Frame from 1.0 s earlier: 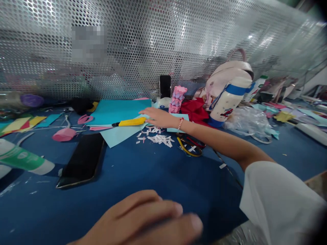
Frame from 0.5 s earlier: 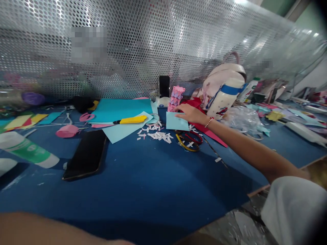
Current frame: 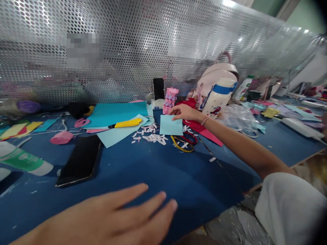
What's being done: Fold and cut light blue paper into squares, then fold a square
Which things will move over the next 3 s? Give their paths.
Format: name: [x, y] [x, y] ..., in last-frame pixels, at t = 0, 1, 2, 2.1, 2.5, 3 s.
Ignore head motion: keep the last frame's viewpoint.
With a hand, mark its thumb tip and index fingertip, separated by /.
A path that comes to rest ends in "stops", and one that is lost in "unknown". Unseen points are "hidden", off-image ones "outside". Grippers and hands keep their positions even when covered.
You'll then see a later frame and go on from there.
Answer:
light blue paper square (foldable into a triangle): [171, 125] [140, 129] [148, 152] [147, 156] [154, 187] [156, 177]
left hand: [133, 224]/[164, 221] [118, 158]/[128, 157] [135, 154]/[134, 142] [135, 157]/[135, 145] [130, 178]/[138, 165] [133, 202]/[152, 199]
right hand: [171, 121]/[169, 116] [138, 124]/[152, 120] [170, 154]/[153, 152] [169, 161]/[155, 163] [169, 195]/[164, 196] [160, 175]/[167, 174]

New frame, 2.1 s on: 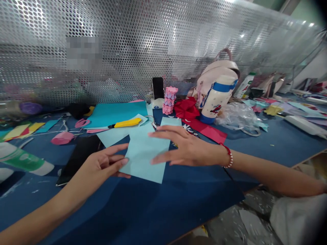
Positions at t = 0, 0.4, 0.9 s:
light blue paper square (foldable into a triangle): [146, 156] [152, 186] [154, 176]
left hand: [133, 156]/[133, 144] [128, 177]/[137, 164] [131, 201]/[151, 198]
right hand: [167, 160]/[153, 162] [166, 194]/[163, 195] [158, 175]/[165, 173]

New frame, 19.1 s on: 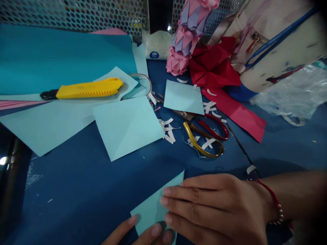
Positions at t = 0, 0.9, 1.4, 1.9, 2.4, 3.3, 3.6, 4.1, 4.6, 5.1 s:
light blue paper square (foldable into a triangle): [157, 211] [160, 206] [162, 213] [164, 228] [171, 228] [203, 211] [201, 201] [189, 235] outside [190, 244]
right hand: outside/[164, 223] [192, 234]/[175, 218] outside/[179, 231] outside/[181, 232] unknown

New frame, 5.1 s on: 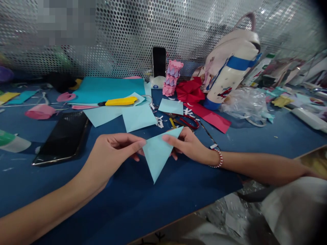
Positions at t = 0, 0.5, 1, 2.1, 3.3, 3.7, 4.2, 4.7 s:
light blue paper square (foldable into a triangle): [159, 150] [158, 147] [159, 141] [155, 132] [152, 128] [151, 126] [149, 123] [148, 121]
left hand: [150, 142]/[146, 145] [148, 139]/[144, 146] [143, 136]/[142, 140] [140, 129]/[138, 130] [140, 126]/[135, 129] [140, 125]/[133, 125] [137, 121]/[130, 123] [136, 121]/[129, 121]
right hand: [158, 141]/[171, 151] [170, 121]/[176, 146] [152, 151]/[165, 168] [148, 160]/[160, 165] [147, 164]/[158, 163] [147, 162]/[155, 163] [148, 160]/[154, 162] [149, 162]/[157, 159]

